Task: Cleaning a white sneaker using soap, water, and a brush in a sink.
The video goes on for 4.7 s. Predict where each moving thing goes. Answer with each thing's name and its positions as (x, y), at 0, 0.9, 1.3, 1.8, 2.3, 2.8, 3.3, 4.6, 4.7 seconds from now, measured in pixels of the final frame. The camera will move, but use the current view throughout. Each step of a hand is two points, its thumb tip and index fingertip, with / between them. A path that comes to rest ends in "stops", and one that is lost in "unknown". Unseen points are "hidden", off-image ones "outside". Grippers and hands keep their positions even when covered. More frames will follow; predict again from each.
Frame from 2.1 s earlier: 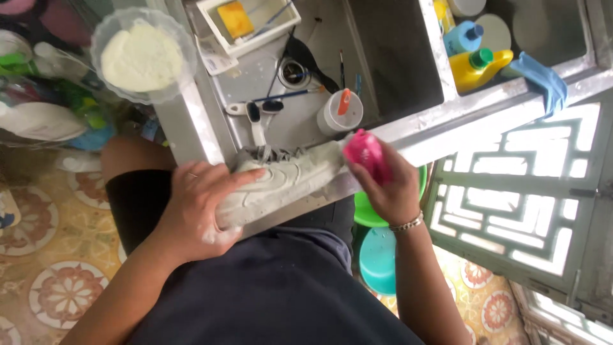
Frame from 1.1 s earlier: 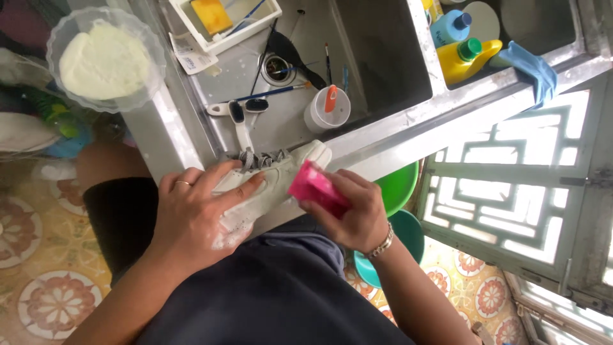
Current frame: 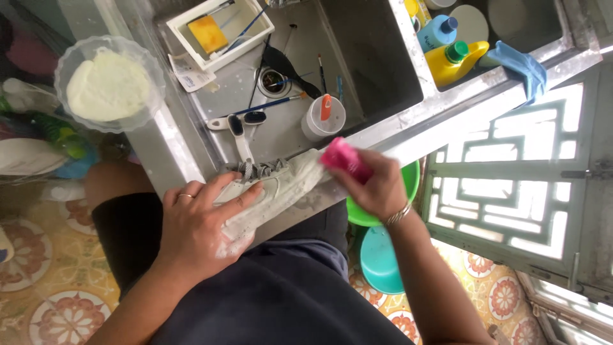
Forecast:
white sneaker: (266, 194) (270, 194) (267, 194) (271, 193) (270, 192) (270, 194) (272, 194) (293, 191) (275, 186)
pink scrub brush: (345, 161) (347, 161) (328, 185) (345, 166) (326, 189) (347, 162) (372, 154) (394, 177) (356, 201)
left hand: (248, 235)/(261, 189) (249, 235)/(262, 190) (251, 235)/(263, 190) (253, 234)/(265, 190) (250, 235)/(263, 190) (250, 238)/(263, 191) (257, 235)/(260, 187) (352, 212)/(347, 185) (351, 211)/(340, 192)
right hand: (325, 182)/(335, 168) (328, 185)/(337, 171) (325, 196)/(333, 173) (327, 190)/(336, 171) (323, 195)/(332, 180) (328, 187)/(336, 173) (356, 162)/(362, 147) (375, 189)/(388, 157) (359, 197)/(377, 161)

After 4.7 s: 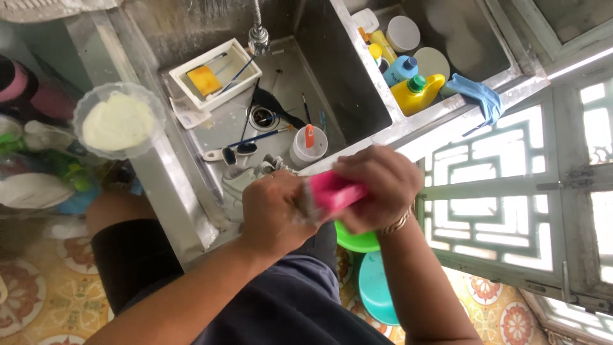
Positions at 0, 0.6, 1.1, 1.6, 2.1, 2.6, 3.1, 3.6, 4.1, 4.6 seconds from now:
white sneaker: (263, 189) (274, 187) (260, 185) (261, 185) (266, 189) (260, 187) (320, 181) (314, 160) (301, 183) (284, 178)
pink scrub brush: (332, 195) (360, 174) (326, 201) (340, 193) (348, 180) (344, 192) (370, 179) (323, 184) (341, 170) (293, 197)
left hand: (331, 208)/(321, 191) (326, 203)/(322, 177) (335, 205)/(332, 176) (338, 211)/(325, 188) (330, 209)/(325, 186) (330, 212)/(325, 183) (343, 209)/(336, 182) (335, 202)/(326, 180) (310, 212)/(303, 195) (286, 222)/(278, 204)
right hand: (333, 190)/(348, 161) (344, 180)/(364, 157) (329, 193)/(345, 172) (333, 194)/(347, 171) (336, 187)/(350, 166) (342, 184)/(352, 172) (351, 179)/(372, 158) (316, 177)/(340, 151) (315, 189)/(334, 157) (280, 205)/(300, 177)

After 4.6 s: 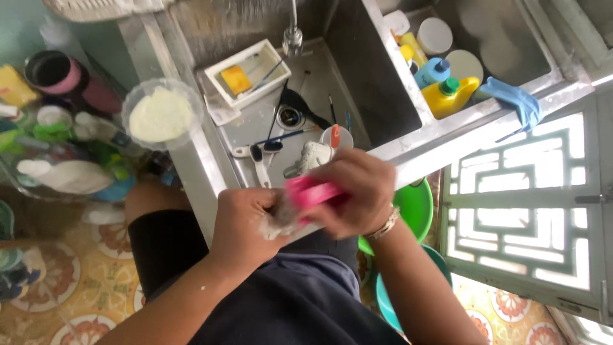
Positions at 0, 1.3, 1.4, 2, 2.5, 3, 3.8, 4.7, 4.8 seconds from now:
white sneaker: (305, 177) (292, 192) (292, 192) (280, 191) (283, 194) (284, 197) (283, 196) (286, 199) (287, 191)
pink scrub brush: (313, 196) (320, 196) (316, 194) (313, 191) (340, 161) (331, 165) (318, 180) (314, 201) (303, 211)
left hand: (305, 220)/(297, 202) (285, 242)/(275, 226) (285, 242)/(276, 223) (263, 238)/(258, 217) (256, 248)/(253, 224) (261, 249)/(259, 226) (263, 251)/(257, 229) (270, 250)/(263, 233) (270, 248)/(262, 231)
right hand: (301, 203)/(321, 176) (305, 218)/(316, 189) (298, 216)/(311, 189) (309, 194)/(323, 174) (323, 171)/(338, 161) (323, 170)/(339, 157) (314, 176)/(335, 168) (310, 200)/(320, 187) (303, 211)/(310, 193)

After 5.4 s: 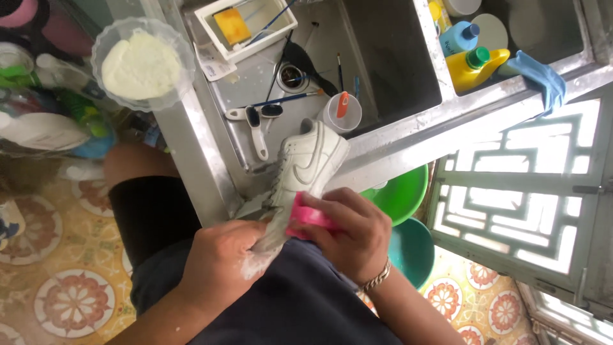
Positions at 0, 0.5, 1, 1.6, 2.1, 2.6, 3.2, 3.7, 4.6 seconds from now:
white sneaker: (299, 182) (293, 186) (291, 184) (272, 183) (248, 170) (255, 170) (259, 171) (266, 184) (277, 189)
pink scrub brush: (311, 216) (358, 141) (324, 170) (378, 96) (345, 124) (346, 126) (379, 118) (346, 187) (350, 204)
left hand: (274, 250)/(266, 235) (266, 251)/(261, 228) (263, 249)/(260, 228) (219, 242)/(215, 213) (207, 219)/(211, 168) (265, 178)/(258, 139) (304, 181)/(306, 110) (337, 187)/(340, 116) (347, 195)/(355, 124)
right hand: (315, 210)/(323, 196) (340, 154)/(359, 147) (331, 168)/(338, 155) (365, 99)/(379, 92) (343, 119)/(350, 116) (344, 120)/(351, 114) (371, 127)/(371, 107) (351, 170)/(362, 156) (358, 185)/(366, 169)

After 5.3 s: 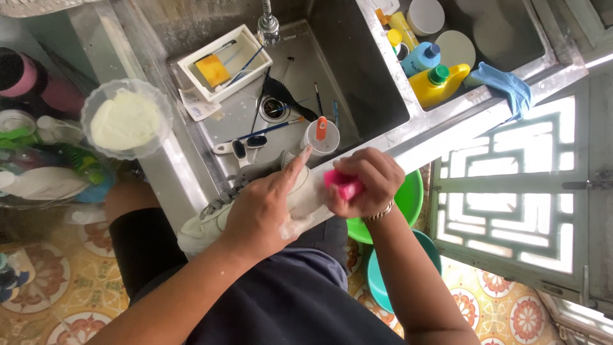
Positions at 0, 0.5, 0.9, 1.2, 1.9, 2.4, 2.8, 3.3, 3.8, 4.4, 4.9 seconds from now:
white sneaker: (249, 209) (247, 209) (253, 212) (268, 207) (272, 187) (274, 188) (271, 190) (273, 190) (268, 188) (262, 192) (259, 191)
pink scrub brush: (342, 186) (327, 217) (343, 190) (351, 181) (336, 195) (336, 202) (327, 209) (335, 199) (312, 229) (308, 220) (298, 230)
left hand: (311, 220)/(307, 147) (310, 226)/(310, 150) (312, 226)/(314, 154) (310, 233)/(317, 163) (307, 214)/(296, 154) (312, 212)/(297, 155) (307, 218)/(298, 158) (307, 220)/(294, 161) (300, 221)/(289, 162) (289, 219)/(281, 166) (287, 219)/(276, 168)
right hand: (325, 192)/(334, 180) (328, 204)/(331, 191) (329, 198)/(335, 185) (342, 186)/(351, 173) (318, 195)/(329, 187) (323, 199)/(333, 191) (322, 205)/(328, 194) (319, 207)/(327, 195) (316, 215)/(317, 204) (304, 214)/(311, 203) (298, 214)/(303, 204)

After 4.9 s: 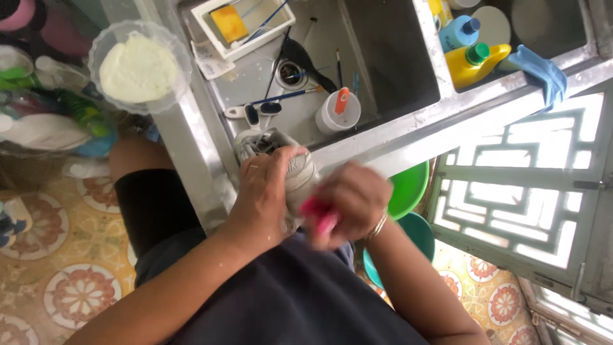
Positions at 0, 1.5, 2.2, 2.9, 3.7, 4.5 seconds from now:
white sneaker: (280, 171) (255, 185) (240, 192) (242, 186) (245, 180) (245, 178)
pink scrub brush: (319, 215) (344, 184) (291, 208) (274, 237) (276, 225) (283, 204)
left hand: (306, 202)/(301, 147) (267, 223)/(249, 166) (256, 239)/(216, 191) (262, 235)/(222, 190) (262, 230)/(227, 187) (261, 230)/(229, 186)
right hand: (321, 198)/(327, 189) (333, 175)/(340, 167) (278, 228)/(284, 195) (271, 239)/(276, 213) (273, 236)/(280, 216) (275, 222)/(286, 202)

